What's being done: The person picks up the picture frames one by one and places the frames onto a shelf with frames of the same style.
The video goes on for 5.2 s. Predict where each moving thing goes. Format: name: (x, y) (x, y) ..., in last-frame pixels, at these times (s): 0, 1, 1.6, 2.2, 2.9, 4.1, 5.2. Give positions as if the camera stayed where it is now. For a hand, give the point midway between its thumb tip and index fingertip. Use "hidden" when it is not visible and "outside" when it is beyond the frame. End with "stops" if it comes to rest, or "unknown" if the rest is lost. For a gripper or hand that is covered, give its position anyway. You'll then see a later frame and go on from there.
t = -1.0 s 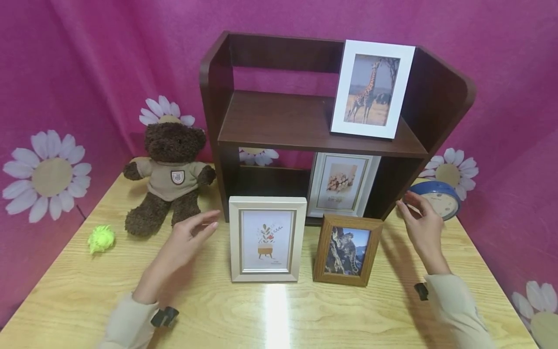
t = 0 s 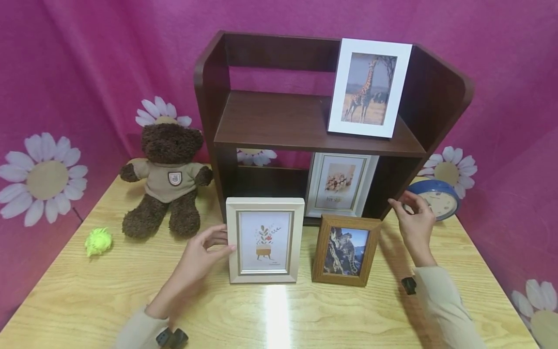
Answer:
cream picture frame with potted plant illustration: (264, 241) (264, 240) (265, 240) (263, 238) (263, 228) (265, 209) (263, 195)
left hand: (238, 234) (238, 236) (238, 234) (236, 232) (235, 224) (238, 206) (241, 197)

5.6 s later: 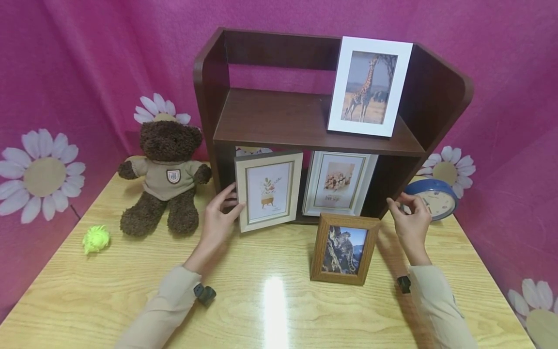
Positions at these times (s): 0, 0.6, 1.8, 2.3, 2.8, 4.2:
cream picture frame with potted plant illustration: (269, 192) (273, 186) (273, 182) stops
left hand: (245, 193) (250, 187) (251, 177) (250, 175) stops

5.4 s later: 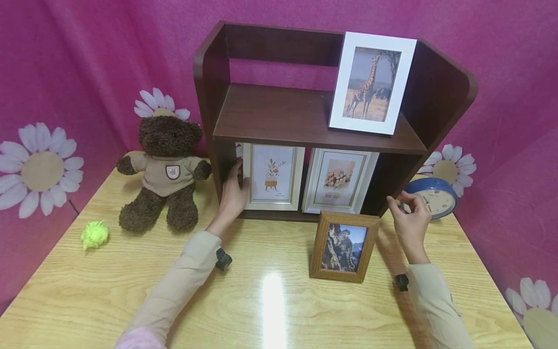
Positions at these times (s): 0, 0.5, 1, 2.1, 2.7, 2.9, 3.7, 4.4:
left hand: (249, 169) (250, 170) (251, 172) (279, 192) (305, 215) (309, 222) (319, 240) (321, 244)

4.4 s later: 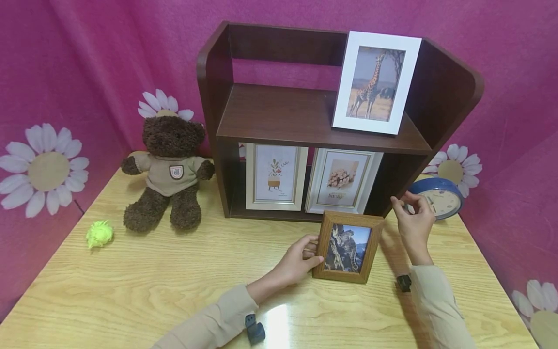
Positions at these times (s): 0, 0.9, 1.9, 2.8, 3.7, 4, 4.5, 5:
brown wooden picture frame with leopard photo: (347, 247) (347, 248) (347, 247) (339, 241) (328, 228) (327, 226) (322, 216) (314, 204)
left hand: (325, 244) (324, 240) (323, 241) (314, 235) (302, 223) (299, 221) (292, 213) (285, 204)

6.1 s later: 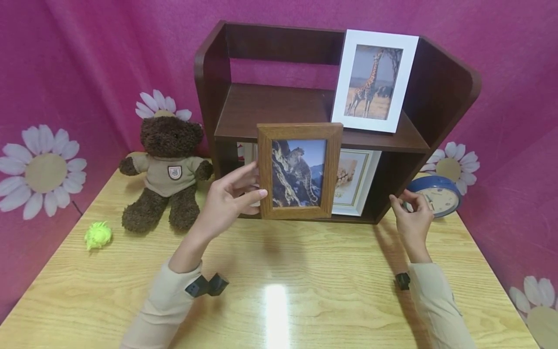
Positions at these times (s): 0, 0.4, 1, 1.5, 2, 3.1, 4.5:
brown wooden picture frame with leopard photo: (299, 173) (295, 161) (297, 136) (291, 111) (286, 86) (291, 78) (286, 75)
left hand: (266, 177) (260, 167) (259, 143) (257, 122) (253, 98) (260, 87) (259, 79)

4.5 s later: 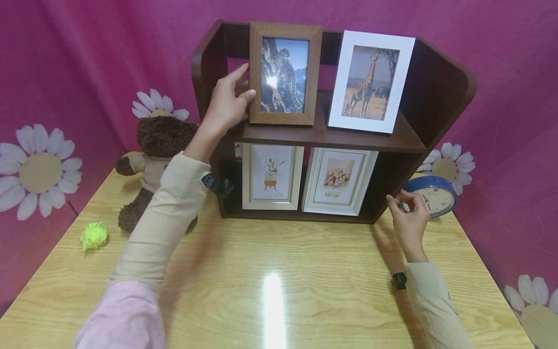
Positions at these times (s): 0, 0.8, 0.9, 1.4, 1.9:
left hand: (256, 79) (255, 87) (255, 89) (255, 103) (246, 136)

